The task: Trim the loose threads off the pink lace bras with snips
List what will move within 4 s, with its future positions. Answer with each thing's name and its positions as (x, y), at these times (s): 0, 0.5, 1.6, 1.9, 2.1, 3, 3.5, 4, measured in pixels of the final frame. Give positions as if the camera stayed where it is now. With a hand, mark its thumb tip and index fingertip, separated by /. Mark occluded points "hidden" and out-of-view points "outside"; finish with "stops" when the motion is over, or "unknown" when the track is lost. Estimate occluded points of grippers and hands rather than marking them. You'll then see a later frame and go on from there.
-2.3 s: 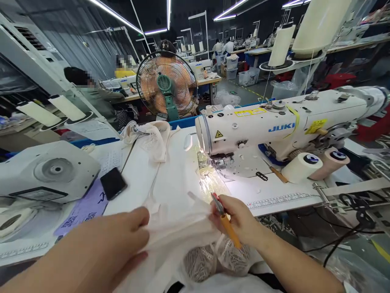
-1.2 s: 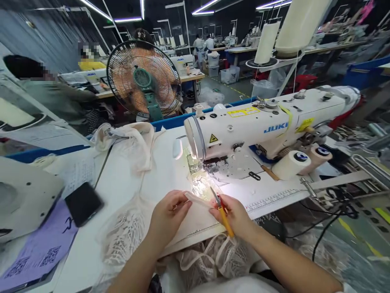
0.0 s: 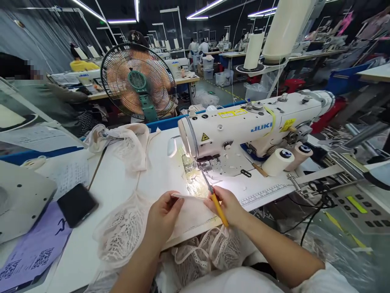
orange and red handled scissors: (215, 199) (208, 188) (210, 215) (210, 212) (208, 213) (215, 217) (215, 216) (223, 198)
pale pink lace bra: (134, 225) (134, 225) (127, 231) (130, 226) (133, 228) (127, 229) stops
left hand: (182, 199)/(180, 200) (180, 201)/(177, 202) (189, 219)/(198, 217) (186, 207)/(185, 215) (187, 205)/(185, 212) (188, 199)/(182, 208) (188, 197)/(182, 207) (186, 197)/(182, 202)
right hand: (203, 201)/(214, 203) (196, 195)/(203, 190) (194, 211)/(201, 214) (196, 215)/(199, 211) (195, 214)/(201, 210) (204, 237)/(219, 224) (205, 230)/(219, 222) (207, 209)/(217, 206)

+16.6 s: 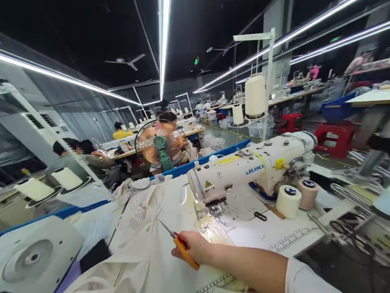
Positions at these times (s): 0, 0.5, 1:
orange and red handled scissors: (180, 244) (231, 131) outside
pale pink lace bra: hidden (143, 239) outside
right hand: (175, 257)/(187, 252) (218, 143)/(209, 165) outside

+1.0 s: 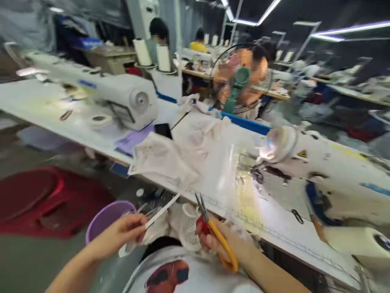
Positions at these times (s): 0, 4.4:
orange and red handled scissors: (211, 230) (282, 196)
pale pink lace bra: (166, 159) (258, 166)
right hand: (200, 246)/(197, 242) (246, 184)/(245, 172)

